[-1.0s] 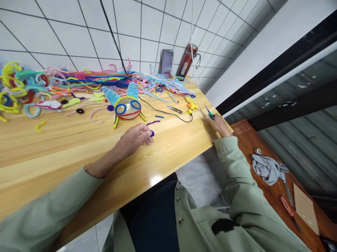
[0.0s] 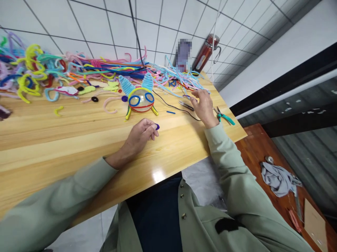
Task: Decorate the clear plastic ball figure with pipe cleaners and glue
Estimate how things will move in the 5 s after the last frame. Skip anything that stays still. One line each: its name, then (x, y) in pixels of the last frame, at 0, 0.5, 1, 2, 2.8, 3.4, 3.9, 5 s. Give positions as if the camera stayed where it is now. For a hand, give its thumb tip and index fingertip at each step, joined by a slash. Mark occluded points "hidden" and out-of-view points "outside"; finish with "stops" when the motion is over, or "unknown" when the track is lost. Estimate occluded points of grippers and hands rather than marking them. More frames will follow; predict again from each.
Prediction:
small purple pipe cleaner coil: (157, 127) (153, 117) (156, 119) (158, 125) (159, 120) (158, 121) (158, 122) (156, 123)
left hand: (159, 126)/(155, 128) (154, 116)/(149, 120) (157, 118)/(154, 123) (159, 123)/(152, 129) (158, 119)/(152, 117) (161, 121)/(157, 123) (162, 122)/(155, 126) (160, 121)/(154, 127)
right hand: (188, 97)/(189, 97) (149, 119)/(153, 114) (154, 119)/(158, 117) (156, 125)/(157, 122) (158, 120)/(159, 118) (157, 121)/(158, 119) (157, 123)/(158, 121) (157, 123)/(154, 123)

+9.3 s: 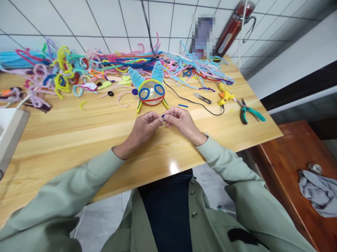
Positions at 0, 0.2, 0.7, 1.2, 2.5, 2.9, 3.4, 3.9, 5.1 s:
small purple pipe cleaner coil: (163, 117) (164, 117) (163, 118) (163, 119) (163, 114) (160, 119) (156, 117) (152, 117) hidden
yellow hot glue gun: (226, 94) (226, 94) (226, 94) (226, 94) (226, 94) (226, 94) (224, 93) (228, 84) (256, 76)
left hand: (165, 119)/(160, 123) (165, 120)/(160, 124) (165, 121)/(160, 125) (164, 123)/(160, 126) (162, 119)/(160, 118) (163, 121)/(158, 121) (161, 119)/(156, 119) (153, 119)/(154, 119) (176, 106)/(176, 109)
right hand: (161, 117)/(164, 117) (160, 116)/(164, 117) (162, 117)/(163, 119) (163, 121)/(162, 121) (160, 114)/(161, 114) (206, 99)/(205, 101) (224, 98)/(227, 102) (213, 103)/(214, 100) (241, 90)/(238, 88)

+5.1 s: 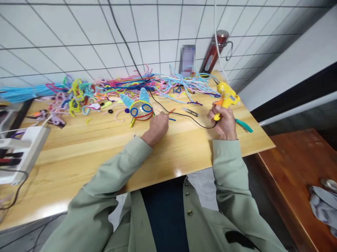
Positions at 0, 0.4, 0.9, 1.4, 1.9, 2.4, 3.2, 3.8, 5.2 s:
small purple pipe cleaner coil: hidden hidden (122, 132) (125, 134) (129, 135) stops
yellow hot glue gun: (226, 95) (229, 102) (176, 120) (151, 126) (156, 128) (157, 128) (159, 128) (159, 128) hidden
red pipe cleaner: (170, 112) (92, 100) (93, 109) stops
left hand: (165, 120)/(167, 122) (90, 99)/(92, 100) (123, 130)/(118, 130) (127, 135)/(126, 133) (129, 135)/(130, 135) (129, 135)/(130, 135) (129, 135)/(130, 135) (128, 135)/(130, 135) (128, 135)/(127, 134)
right hand: (214, 107)/(215, 105) (212, 111)/(210, 107) (164, 131)/(163, 127) (144, 135)/(147, 137) (145, 137)/(153, 141) (145, 138)/(156, 143) (145, 138)/(157, 142) (146, 137)/(154, 140) unknown

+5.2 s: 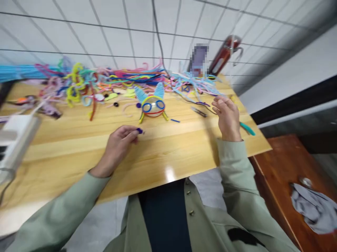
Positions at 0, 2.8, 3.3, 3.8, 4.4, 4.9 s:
small purple pipe cleaner coil: (140, 131) (161, 101) stops

